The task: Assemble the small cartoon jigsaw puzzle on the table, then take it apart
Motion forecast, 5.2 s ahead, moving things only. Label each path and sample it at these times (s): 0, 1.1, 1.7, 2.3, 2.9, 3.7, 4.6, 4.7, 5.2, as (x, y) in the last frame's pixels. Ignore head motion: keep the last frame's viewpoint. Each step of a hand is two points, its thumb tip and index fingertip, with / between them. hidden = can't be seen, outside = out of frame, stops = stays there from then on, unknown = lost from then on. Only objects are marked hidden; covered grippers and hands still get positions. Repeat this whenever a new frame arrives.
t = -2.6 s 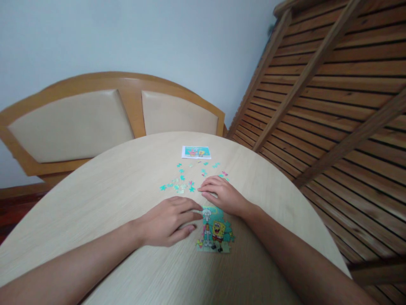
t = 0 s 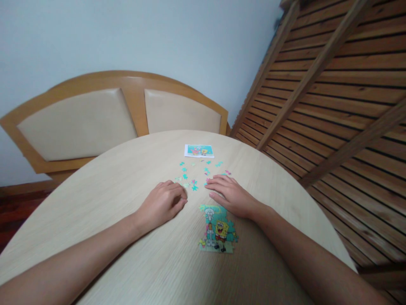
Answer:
partly assembled SpongeBob puzzle: (218, 230) (218, 230) (218, 230) (218, 230) (218, 230) (218, 230) (218, 230) (217, 229) (224, 211)
left hand: (185, 199)/(185, 202) (165, 189)/(167, 180) (169, 192)/(173, 188) (177, 187)/(180, 183) (172, 182)/(173, 183) (174, 186)/(181, 185) (187, 215)/(197, 209) stops
right hand: (209, 195)/(203, 189) (210, 195)/(204, 189) (210, 195)/(204, 188) (209, 196)/(203, 189) (216, 183)/(208, 182) (213, 188)/(207, 183) (211, 240)/(202, 211) (211, 252)/(201, 216) (219, 231)/(211, 201)

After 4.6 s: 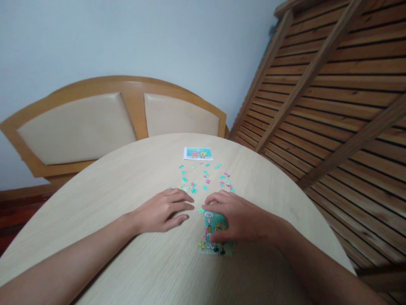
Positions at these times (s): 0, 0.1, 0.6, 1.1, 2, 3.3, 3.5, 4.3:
partly assembled SpongeBob puzzle: (216, 231) (216, 231) (223, 213) (209, 223) (207, 224) (211, 226) (211, 226) (217, 219)
teal puzzle piece: (194, 191) (194, 191) (194, 191) (194, 191) (194, 191) (198, 198) (195, 197) (192, 222)
left hand: (186, 218)/(196, 211) (186, 217)/(196, 211) (186, 215)/(195, 211) (188, 220)/(197, 217) (192, 248)/(205, 237) (188, 215)/(201, 201) (187, 211)/(197, 200) (194, 224)/(194, 223)
right hand: (210, 243)/(201, 214) (210, 254)/(200, 219) (218, 233)/(210, 203) (204, 241)/(195, 212) (205, 206)/(197, 199) (207, 203)/(199, 196) (204, 221)/(199, 205) (211, 212)/(207, 199)

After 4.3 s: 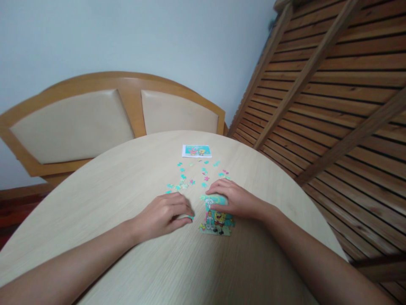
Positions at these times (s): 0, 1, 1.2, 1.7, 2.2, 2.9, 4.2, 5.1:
pink puzzle piece: (207, 179) (202, 183) (194, 190) (195, 204) (196, 221) (194, 226) hidden hidden
pink puzzle piece: (226, 172) (226, 172) (226, 172) (226, 172) (226, 172) (226, 172) (226, 172) (240, 182)
left hand: (193, 221)/(193, 220) (188, 205)/(197, 197) (188, 205)/(199, 195) (189, 207)/(194, 208) (196, 221)/(198, 222) (192, 226)/(199, 229) (191, 222)/(197, 224) (192, 218)/(193, 219)
right hand: (210, 208)/(206, 196) (205, 200)/(200, 188) (200, 214)/(193, 194) (206, 219)/(202, 194) (205, 219)/(200, 196) (205, 219)/(200, 196) (226, 177)/(223, 172) (243, 183)/(239, 182)

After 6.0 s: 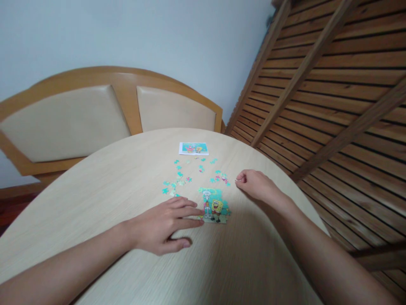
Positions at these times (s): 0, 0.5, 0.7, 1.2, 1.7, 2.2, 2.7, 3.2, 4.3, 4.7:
pink puzzle piece: (237, 180) (234, 183) (235, 184) (233, 181) (202, 203) (201, 210) stops
left hand: (190, 245)/(207, 228) (191, 252)/(209, 224) (195, 253)/(209, 225) (196, 249)/(210, 224) (191, 232)/(198, 234) (190, 242)/(202, 239) (190, 242)/(199, 239) (190, 237)/(205, 223) (192, 239)/(207, 218) (192, 241)/(208, 218)
right hand: (239, 182)/(238, 183) (237, 183)/(237, 186) (237, 183)/(238, 187) (235, 183)/(231, 182) (202, 199)/(203, 199) (200, 206)/(200, 208) (200, 207)/(201, 207) (229, 175)/(225, 175) (230, 178)/(230, 180) (225, 179)/(227, 177)

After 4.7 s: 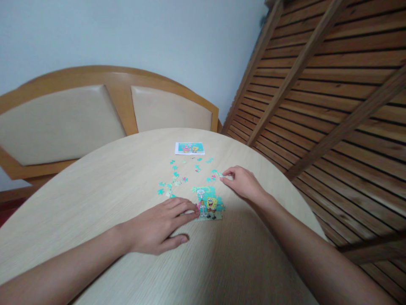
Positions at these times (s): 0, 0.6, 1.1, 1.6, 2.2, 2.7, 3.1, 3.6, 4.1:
pink and white puzzle piece: (221, 176) (223, 180) (224, 180) (211, 185) (196, 203) (196, 204) stops
right hand: (222, 178)/(223, 176) (224, 182)/(224, 179) (224, 182)/(224, 179) (209, 184)/(210, 184) (197, 198)/(195, 200) (196, 199)/(195, 200) (202, 193)/(201, 196) (233, 183)/(234, 185) (230, 187)/(230, 185)

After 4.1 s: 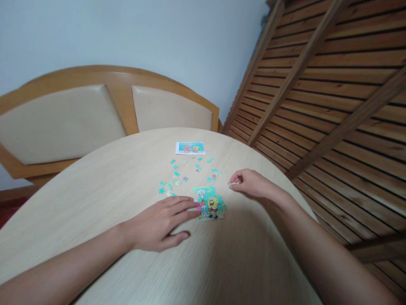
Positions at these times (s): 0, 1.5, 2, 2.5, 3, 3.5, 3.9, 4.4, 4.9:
teal and pink puzzle piece: (230, 184) (190, 204) (187, 204) (187, 204) (190, 201) (188, 197) (186, 198) (188, 199) (190, 199)
left hand: (188, 237)/(205, 214) (187, 204)/(190, 205) (185, 200)/(188, 202) (186, 199)/(190, 201) (188, 200)/(190, 199) (185, 196)/(188, 195) (183, 195)/(189, 196) (185, 197)/(187, 198) (186, 200)/(190, 202)
right hand: (231, 187)/(231, 185) (194, 203)/(195, 204) (198, 215)/(197, 197) (195, 208)/(194, 200) (193, 199)/(194, 202) (200, 191)/(197, 194) (204, 192)/(200, 193) (192, 200)/(187, 196) (195, 197)/(191, 198)

